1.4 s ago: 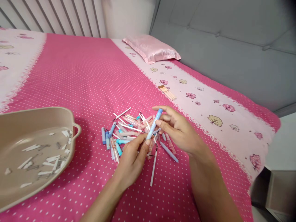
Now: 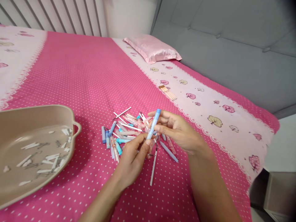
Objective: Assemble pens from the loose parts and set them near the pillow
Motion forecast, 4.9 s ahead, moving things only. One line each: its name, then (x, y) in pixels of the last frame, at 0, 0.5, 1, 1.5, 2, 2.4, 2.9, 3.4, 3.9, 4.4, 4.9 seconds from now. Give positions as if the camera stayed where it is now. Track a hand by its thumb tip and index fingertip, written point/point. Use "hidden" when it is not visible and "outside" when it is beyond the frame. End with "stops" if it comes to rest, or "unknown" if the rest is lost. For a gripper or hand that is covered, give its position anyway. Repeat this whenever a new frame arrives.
light blue pen with darker blue end: (153, 126) (150, 130) (152, 129) (153, 135) (153, 137) (152, 138) (152, 138) stops
left hand: (152, 140)/(156, 141) (150, 140)/(151, 137) (151, 139)/(154, 140) (152, 140)/(160, 146) (154, 141)/(159, 148) (158, 144)/(157, 149) (154, 142)/(161, 146) (155, 142)/(161, 146) (154, 142)/(162, 146) (159, 144)/(155, 152) (160, 146)/(150, 151)
right hand: (153, 127)/(147, 116) (148, 129)/(151, 127) (149, 130)/(150, 129) (154, 133)/(148, 132) (153, 134)/(153, 134) (149, 132)/(150, 131) (152, 129)/(145, 118) (148, 129)/(145, 121) (151, 132)/(142, 120) (147, 132)/(144, 122) (149, 131)/(146, 122)

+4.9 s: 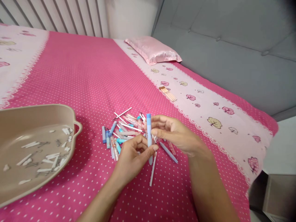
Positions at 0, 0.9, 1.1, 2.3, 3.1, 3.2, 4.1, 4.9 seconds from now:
light blue pen with darker blue end: (150, 139) (144, 133) (141, 132) (135, 125) (133, 132) (126, 125) (124, 124) (141, 135)
turquoise pen topper: hidden hidden hidden hidden hidden hidden (150, 131) (151, 101)
lavender pen barrel: hidden (154, 130) (158, 128) (150, 122) (150, 122) (150, 122) hidden hidden
left hand: (160, 146)/(151, 151) (153, 139)/(149, 145) (149, 137)/(146, 142) (145, 134)/(141, 135) (142, 141)/(141, 144) (132, 135)/(134, 135) (130, 132)/(131, 133) (143, 142)/(145, 140)
right hand: (150, 131)/(147, 122) (161, 130)/(160, 130) (167, 127)/(165, 127) (155, 133)/(150, 127) (150, 133)/(147, 129) (149, 133)/(146, 129) (148, 133)/(149, 131) (147, 108)/(150, 97)

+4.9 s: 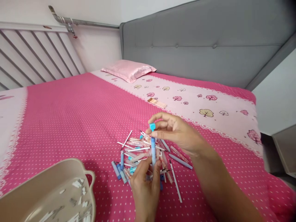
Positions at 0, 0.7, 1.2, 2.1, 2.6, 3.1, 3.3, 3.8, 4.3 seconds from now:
turquoise pen topper: (153, 127) (151, 132) (153, 133) (148, 133) (149, 133) (146, 136) (145, 137) (145, 136) (148, 132)
right hand: (152, 135)/(150, 124) (151, 137)/(147, 131) (152, 130)/(149, 131) (145, 130)/(146, 129) (146, 129)/(147, 129) (143, 134)/(144, 134) (144, 134)/(144, 135) (144, 137)/(143, 133) (145, 139)/(143, 128)

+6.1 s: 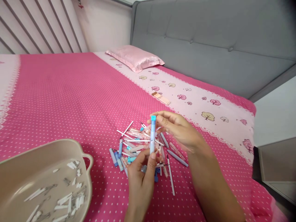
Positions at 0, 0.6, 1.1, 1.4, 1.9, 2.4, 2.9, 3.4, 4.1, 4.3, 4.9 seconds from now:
light blue pen with darker blue end: (153, 141) (154, 139) (144, 138) (125, 138) (116, 142) (115, 141) (146, 102) (162, 100) (157, 100) stops
turquoise pen topper: (154, 118) (153, 118) (140, 116) (113, 118) (97, 121) (94, 120) (140, 83) (158, 91) (150, 95) stops
left hand: (156, 153)/(159, 153) (156, 153)/(160, 152) (149, 151)/(151, 148) (135, 152)/(136, 147) (127, 153)/(127, 148) (127, 151)/(123, 145) (130, 150)/(127, 147) (133, 149)/(129, 148) (136, 149)/(133, 148) stops
right hand: (154, 117)/(151, 119) (151, 119)/(151, 123) (151, 122)/(150, 121) (139, 160)/(141, 153) (136, 162)/(135, 160) (134, 161)/(132, 158) (151, 121)/(151, 119) (165, 108)/(167, 109) (163, 104)/(166, 104) stops

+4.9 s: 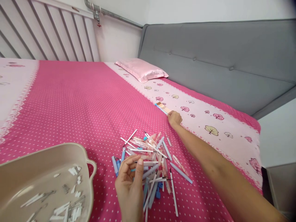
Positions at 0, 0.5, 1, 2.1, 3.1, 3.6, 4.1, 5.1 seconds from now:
lavender pen barrel: (160, 143) (160, 143) (160, 143) (160, 146) (147, 159) (138, 161) (129, 163) (114, 175)
lavender pen barrel: (181, 173) (181, 173) (181, 173) (181, 173) (181, 173) (181, 173) (177, 167) (168, 150)
left hand: (143, 160)/(139, 159) (143, 160)/(139, 159) (142, 160)/(140, 159) (137, 158)/(133, 157) (146, 162)/(144, 152) (138, 159)/(139, 157) (127, 163)/(133, 161) (110, 176)/(123, 172)
right hand: (168, 115)/(170, 115) (168, 115)/(171, 115) (168, 116)/(171, 113) (163, 140)/(158, 141) (149, 162)/(141, 162) (173, 153)/(175, 152) (174, 158)/(174, 158) (147, 189)/(145, 185)

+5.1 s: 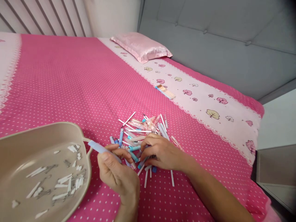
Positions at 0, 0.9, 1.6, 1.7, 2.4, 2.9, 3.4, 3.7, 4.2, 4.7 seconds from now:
lavender pen barrel: (103, 150) (118, 141) (128, 139) (129, 138) (139, 138) (149, 140) (156, 144) (158, 144) (157, 145) (157, 142)
white pen refill: (163, 122) (163, 123) (166, 120) (168, 118) (166, 118) (175, 112) (193, 115) (192, 117) (181, 122) (171, 125)
left hand: (103, 153)/(117, 150) (121, 143)/(129, 143) (131, 140)/(137, 140) (132, 140)/(138, 140) (144, 139)/(147, 139) (154, 143)/(154, 136) (158, 147)/(161, 138) stops
right hand: (142, 165)/(141, 162) (165, 124)/(163, 122) (165, 118)/(165, 121) (168, 116)/(168, 119) (165, 117)/(166, 119) (175, 110)/(176, 113) (191, 118)/(226, 92) (188, 121)/(220, 95) (179, 126)/(198, 101) (169, 131)/(179, 109)

